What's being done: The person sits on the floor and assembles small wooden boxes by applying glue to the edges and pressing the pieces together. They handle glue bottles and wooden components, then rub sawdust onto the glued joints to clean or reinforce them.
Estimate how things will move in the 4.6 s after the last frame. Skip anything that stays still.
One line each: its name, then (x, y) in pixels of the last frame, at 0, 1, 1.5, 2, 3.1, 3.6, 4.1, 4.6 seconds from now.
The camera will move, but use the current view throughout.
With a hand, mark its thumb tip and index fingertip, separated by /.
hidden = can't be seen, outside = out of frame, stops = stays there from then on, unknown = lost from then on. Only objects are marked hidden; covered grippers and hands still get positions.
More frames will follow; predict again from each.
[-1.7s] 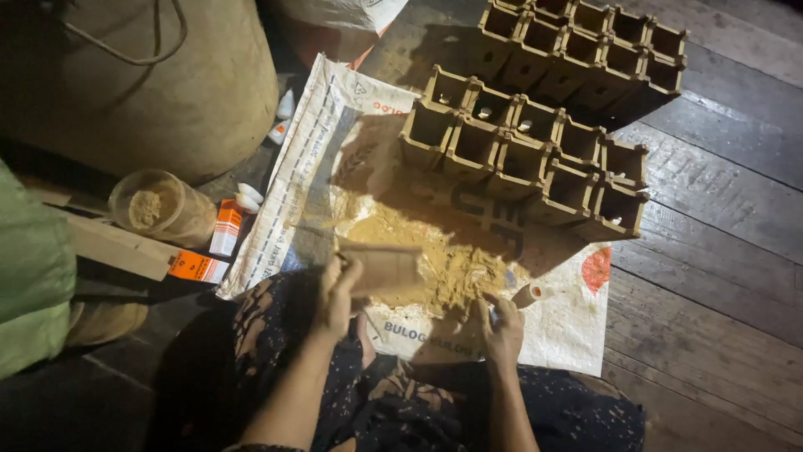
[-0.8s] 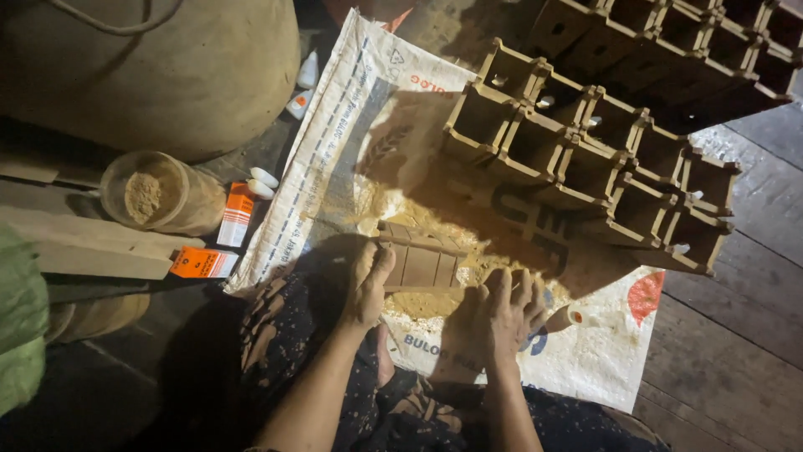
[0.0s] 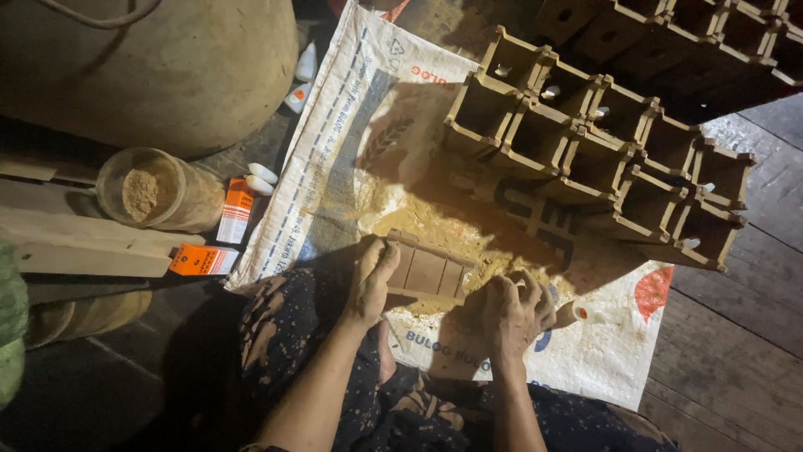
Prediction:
small grooved wooden box: (424, 269) (428, 261) (438, 275) (441, 276) (442, 272) stops
left hand: (396, 248)/(400, 259) (403, 260)/(398, 246) (413, 244)/(409, 231) (413, 251)/(414, 237) (407, 255)/(402, 242) (412, 259)/(413, 233) (415, 258)/(417, 274) (410, 252)/(422, 259)
right hand: (489, 288)/(501, 280) (486, 302)/(489, 299) (470, 307)/(476, 302) (474, 309)/(483, 292) (454, 317)/(485, 292) (470, 312)/(479, 290) (488, 307)/(487, 304) (504, 302)/(502, 320)

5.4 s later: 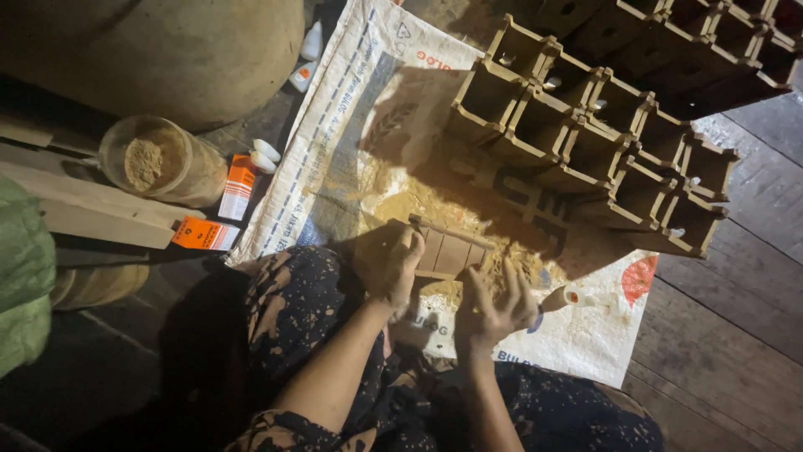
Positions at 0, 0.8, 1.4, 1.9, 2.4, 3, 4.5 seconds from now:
small grooved wooden box: (447, 252) (448, 249) (446, 247) (448, 252) (449, 260) (453, 260) (456, 265)
left hand: (433, 235)/(435, 235) (420, 231)/(423, 215) (415, 229)/(427, 232) (422, 234)/(426, 237) (425, 229)/(424, 223) (419, 239)/(423, 222) (438, 242)/(456, 260)
right hand: (472, 269)/(470, 271) (444, 288)/(459, 271) (483, 293)/(484, 292) (481, 278)/(484, 289) (432, 289)/(439, 275) (432, 294)/(445, 278) (445, 279)/(439, 279)

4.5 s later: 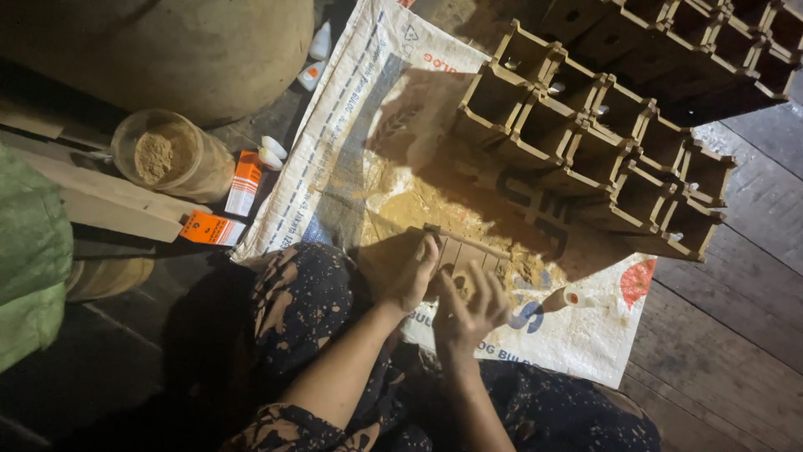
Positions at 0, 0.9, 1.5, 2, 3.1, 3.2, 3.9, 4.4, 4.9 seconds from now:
left hand: (445, 238)/(461, 257) (428, 237)/(425, 271) (430, 240)/(429, 270) (434, 241)/(435, 265) (425, 238)/(438, 230) (432, 240)/(466, 253) (420, 238)/(436, 233) (424, 239)/(441, 233) (406, 236)/(427, 226)
right hand: (449, 276)/(444, 276) (465, 300)/(468, 299) (493, 290)/(496, 296) (431, 292)/(433, 279) (427, 304)/(436, 287) (432, 301)/(450, 274) (439, 309)/(463, 279) (421, 312)/(424, 290) (453, 309)/(472, 284)

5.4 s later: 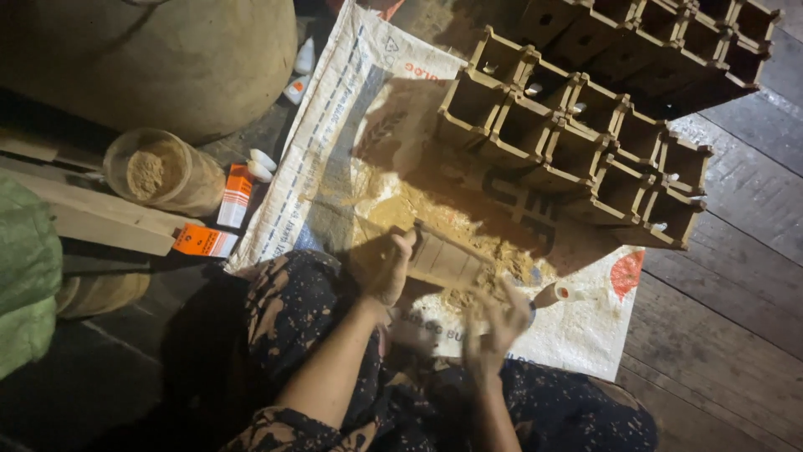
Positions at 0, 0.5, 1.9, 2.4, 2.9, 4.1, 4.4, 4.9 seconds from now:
left hand: (394, 235)/(442, 245) (390, 238)/(408, 226) (427, 251)/(432, 229) (419, 247)/(422, 269) (412, 239)/(404, 260) (399, 231)/(414, 222) (400, 233)/(419, 226) (406, 235)/(419, 232)
right hand: (472, 302)/(474, 291) (482, 306)/(484, 304) (475, 304)/(489, 293) (479, 306)/(495, 285) (475, 311)/(487, 300) (449, 302)/(456, 287) (447, 305)/(456, 284) (482, 306)/(483, 301)

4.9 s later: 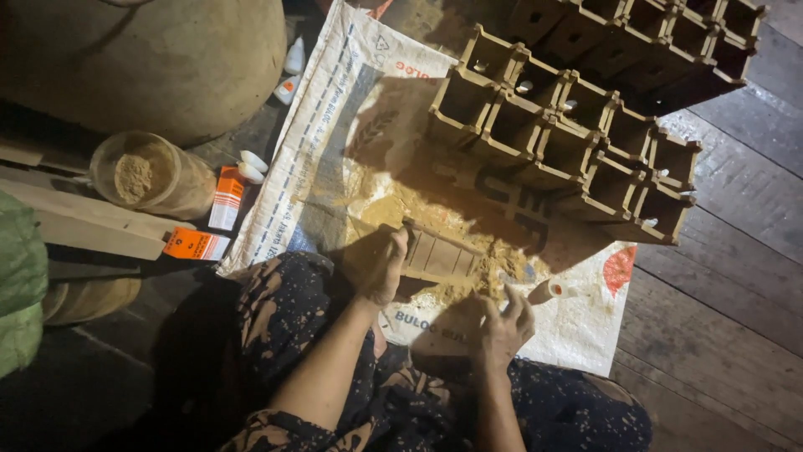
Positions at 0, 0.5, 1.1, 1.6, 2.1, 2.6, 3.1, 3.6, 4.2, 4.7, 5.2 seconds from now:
small grooved wooden box: (439, 257) (445, 264) (443, 258) (439, 250) (440, 271) (438, 310) (464, 324) (439, 308) (436, 279) (448, 279) (445, 282)
small white glue bottle: (546, 293) (546, 293) (546, 293) (546, 293) (553, 331) (545, 334) (542, 333) (529, 321) (498, 326) (462, 338) (445, 330)
left hand: (399, 237)/(412, 234) (412, 241)/(408, 268) (399, 234)/(398, 253) (398, 231)/(404, 249) (406, 254)/(403, 279) (385, 300)/(415, 277) (406, 331)/(422, 271) (382, 296)/(408, 313) (394, 264)/(392, 293) (377, 266)/(376, 281) (392, 268)/(398, 290)
right hand: (477, 306)/(478, 302) (461, 288)/(461, 289) (442, 299)/(447, 285) (556, 283)/(587, 297) (548, 320)/(543, 319) (530, 323)/(528, 324) (528, 323)/(526, 330) (518, 318)/(519, 325) (489, 330)/(502, 321) (452, 338)/(463, 322) (439, 333)/(449, 317)

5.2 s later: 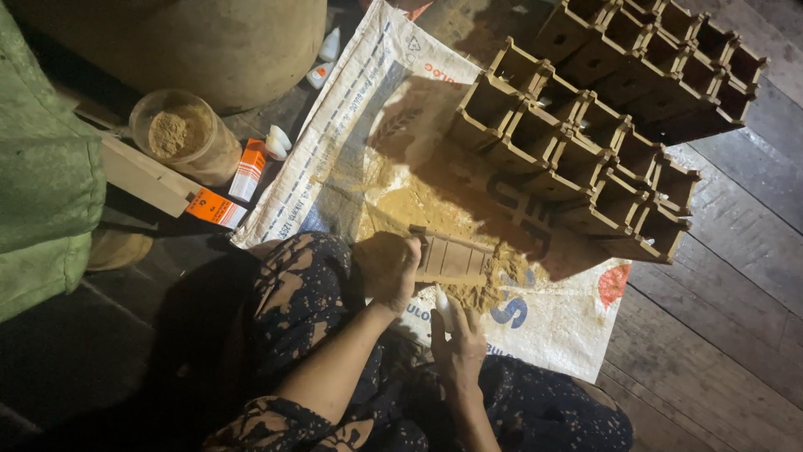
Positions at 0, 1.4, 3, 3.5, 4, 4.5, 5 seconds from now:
small grooved wooden box: (450, 260) (460, 260) (471, 266) (466, 257) (460, 262) (445, 247) (450, 258)
small white glue bottle: (443, 308) (449, 309) (451, 311) (464, 316) (459, 319) (525, 299) (525, 299)
left hand: (402, 241)/(404, 263) (444, 290)/(423, 241) (454, 282)/(430, 245) (437, 254)/(411, 268) (422, 247)/(431, 240) (422, 229)/(427, 216) (440, 248)/(436, 250)
right hand: (436, 313)/(446, 298) (440, 311)/(453, 296) (440, 316)/(452, 304) (454, 317)/(466, 308) (447, 310)/(458, 295) (537, 296)/(578, 308) (490, 304)/(491, 301)

